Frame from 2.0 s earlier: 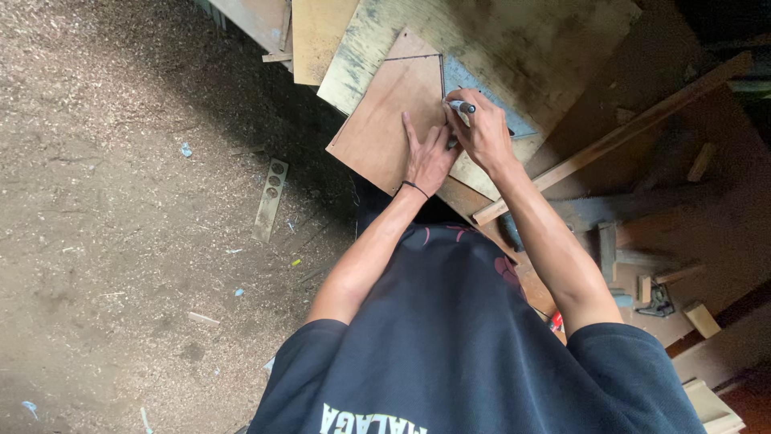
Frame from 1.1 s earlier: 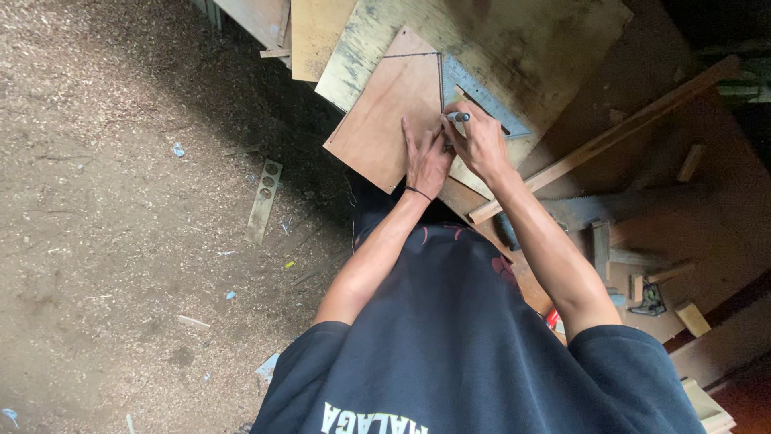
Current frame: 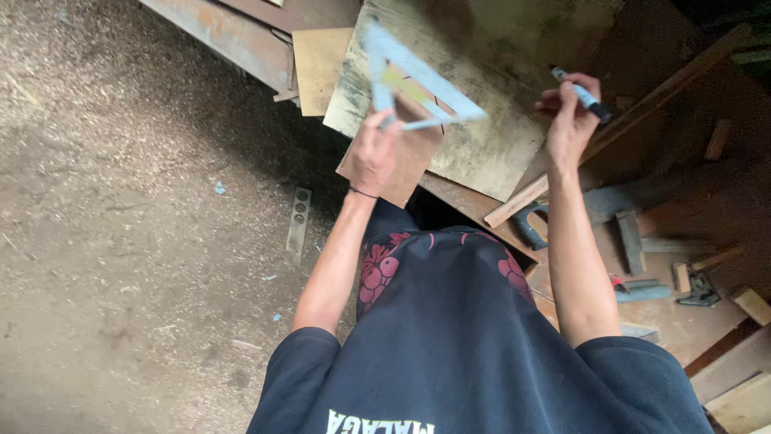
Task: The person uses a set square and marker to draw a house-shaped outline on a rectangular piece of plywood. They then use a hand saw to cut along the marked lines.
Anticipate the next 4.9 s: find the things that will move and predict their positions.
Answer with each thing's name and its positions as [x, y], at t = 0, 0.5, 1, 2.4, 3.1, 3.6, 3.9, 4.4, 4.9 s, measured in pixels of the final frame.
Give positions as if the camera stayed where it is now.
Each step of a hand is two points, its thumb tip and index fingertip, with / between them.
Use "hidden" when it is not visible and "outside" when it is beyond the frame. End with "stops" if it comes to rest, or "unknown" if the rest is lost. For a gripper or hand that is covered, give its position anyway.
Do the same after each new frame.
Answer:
marker pen: [581, 95] [534, 112] [506, 136] [493, 150] [479, 136] [479, 138] [480, 138] [482, 137] [505, 95]
metal triangular set square: [410, 87] [352, 55] [383, 51] [407, 121] [428, 137] [428, 137] [428, 136] [428, 133] [430, 129]
reddish plywood piece with marked lines: [401, 151] [401, 151] [401, 151] [428, 142] [439, 147] stops
left hand: [394, 130]/[400, 118] [348, 99]/[348, 89] [366, 89]/[370, 78] [393, 90]/[396, 87] [416, 129]/[404, 114] [418, 126]/[406, 114] [418, 126]/[414, 108] [424, 147]/[414, 105] [426, 154]/[414, 103]
right hand: [568, 83]/[564, 80] [513, 98]/[521, 98] [490, 138]/[507, 122] [481, 140]/[494, 137] [446, 138]/[482, 127] [445, 137]/[480, 129] [446, 137]/[482, 129] [445, 134]/[483, 128] [491, 89]/[493, 85]

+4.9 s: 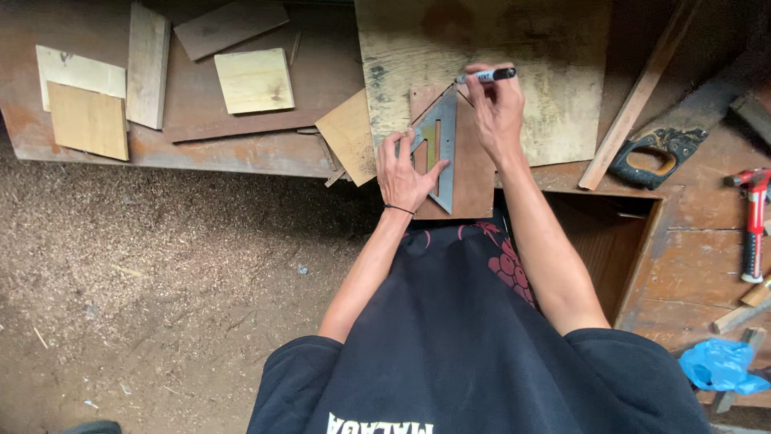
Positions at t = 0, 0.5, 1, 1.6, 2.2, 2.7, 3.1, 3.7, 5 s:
marker pen: [485, 76] [466, 66] [420, 114] [420, 93] [422, 84] [470, 38] [545, 69] [513, 94] [468, 115]
metal triangular set square: [437, 142] [436, 143] [441, 172] [440, 168] [438, 158] [439, 143] [441, 157] [438, 143] [441, 133]
left hand: [445, 164]/[411, 130] [445, 162]/[410, 128] [440, 162]/[410, 127] [448, 159]/[388, 118] [449, 160]/[398, 119] [447, 160]/[412, 129] [445, 167]/[412, 134] [443, 144]/[408, 133] [443, 132]/[410, 128]
right hand: [469, 79]/[470, 74] [452, 74]/[456, 69] [414, 120]/[423, 115] [411, 109]/[418, 107] [414, 106]/[420, 107] [456, 51]/[467, 54] [533, 63]/[524, 61] [502, 92]/[494, 86] [454, 130]/[459, 112]

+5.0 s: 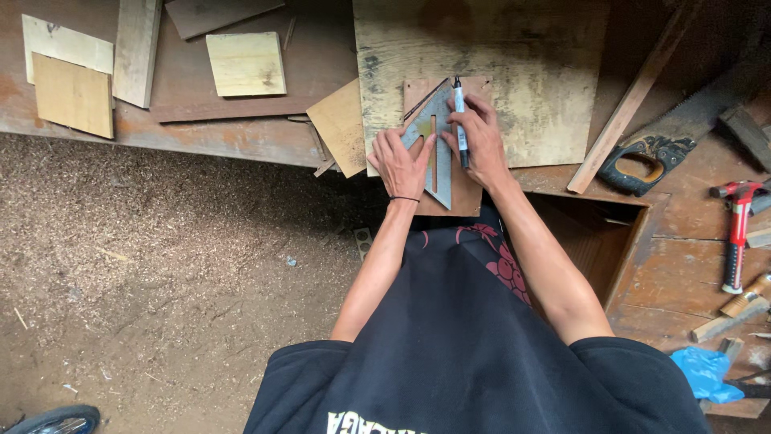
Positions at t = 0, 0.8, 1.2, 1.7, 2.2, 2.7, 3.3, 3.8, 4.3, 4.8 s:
marker pen: [460, 122] [430, 94] [409, 94] [413, 92] [500, 27] [550, 99] [536, 130] [506, 132] [471, 131] [515, 126]
metal triangular set square: [432, 137] [428, 148] [429, 152] [430, 150] [429, 137] [377, 162] [337, 95] [365, 79] [371, 74] [367, 68]
left hand: [434, 136]/[402, 131] [442, 140]/[392, 123] [433, 139]/[398, 131] [435, 140]/[410, 142] [438, 143]/[405, 138] [344, 139]/[354, 146] [304, 105]/[317, 105] [357, 107]/[347, 101] [362, 108]/[338, 89] [409, 149]/[404, 125]
right hand: [446, 135]/[451, 118] [421, 101]/[420, 97] [400, 108]/[404, 105] [403, 103]/[406, 100] [481, 29]/[479, 36] [533, 93]/[530, 89] [526, 124]/[529, 112] [480, 143]/[502, 116] [430, 183]/[469, 119] [463, 144]/[524, 109]

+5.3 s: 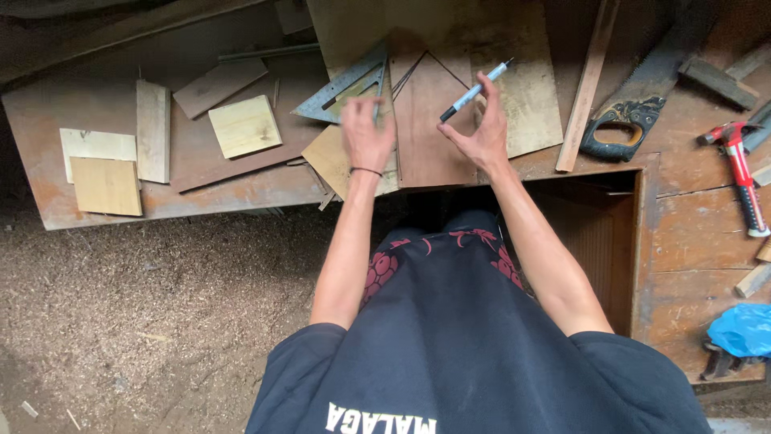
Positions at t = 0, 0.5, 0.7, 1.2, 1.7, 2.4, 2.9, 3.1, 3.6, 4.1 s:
marker pen: [475, 90] [478, 107] [485, 104] [496, 104] [511, 109] [508, 110] [512, 106] [538, 103] [533, 113] [499, 140]
metal triangular set square: [351, 92] [360, 104] [379, 119] [445, 109] [471, 125] [476, 124] [479, 125] [495, 105] [500, 98] [468, 115]
left hand: [390, 119]/[380, 103] [381, 113]/[348, 79] [404, 133]/[372, 101] [456, 112]/[422, 83] [452, 117]/[445, 92] [466, 154]/[463, 104] [467, 154]/[462, 108] [444, 117]/[424, 92] [471, 153]/[468, 124] [430, 136]/[449, 120]
right hand: [439, 127]/[481, 73] [453, 124]/[480, 95] [466, 111]/[484, 91] [482, 108]/[495, 91] [495, 113]/[512, 94] [502, 106]/[509, 99] [496, 103]/[508, 94] [524, 93]/[536, 91] [522, 97]/[529, 99] [483, 127]/[499, 130]

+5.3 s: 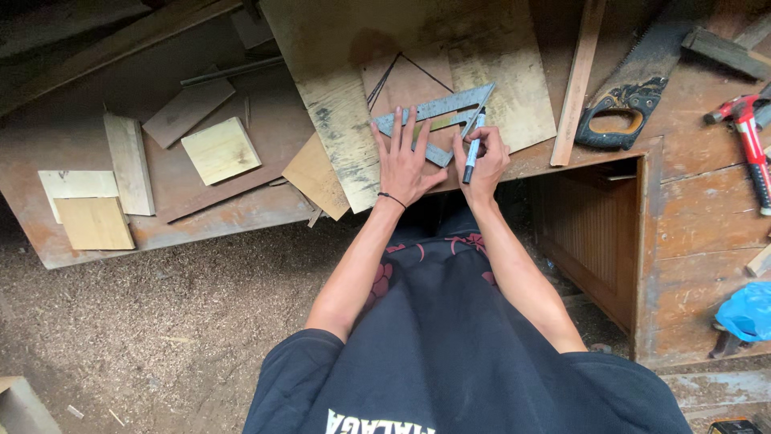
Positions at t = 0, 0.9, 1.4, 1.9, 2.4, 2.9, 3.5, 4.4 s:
marker pen: [473, 147] [474, 146] [493, 135] [471, 67] [446, 73] [437, 79] [436, 78] [430, 76]
right hand: [455, 135]/[472, 137] [455, 134]/[473, 138] [480, 120]/[492, 126] [456, 79]/[453, 71] [433, 86]/[436, 75] [426, 92]/[427, 82] stops

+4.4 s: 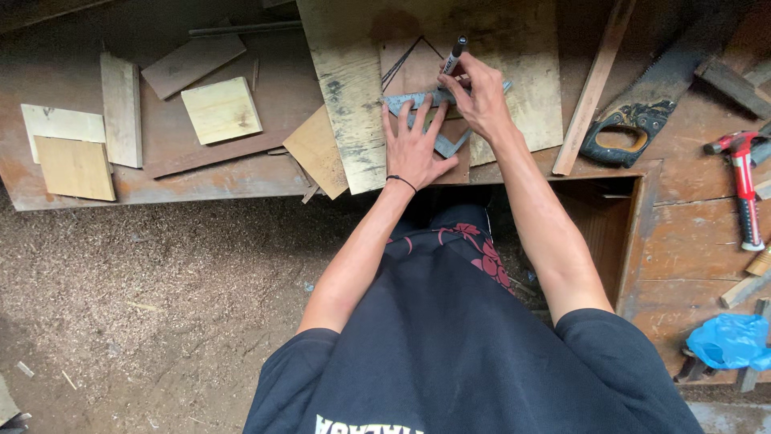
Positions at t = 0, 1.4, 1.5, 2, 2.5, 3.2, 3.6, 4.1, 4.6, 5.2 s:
marker pen: [453, 59] [496, 56] [481, 60] [421, 64] [413, 61] [432, 65] [425, 65] [417, 63] [397, 61] [398, 69]
metal triangular set square: [445, 113] [449, 112] [449, 110] [453, 110] [456, 112] [448, 112] [449, 112] [454, 111] [462, 106] [464, 107]
right hand: [442, 76]/[447, 64] [478, 65]/[483, 57] [463, 70]/[468, 59] [411, 77]/[411, 68] [406, 77]/[406, 67] [420, 80]/[420, 71] [417, 81]/[417, 70] [412, 82]/[411, 68] [388, 76]/[388, 64] [392, 86]/[390, 75]

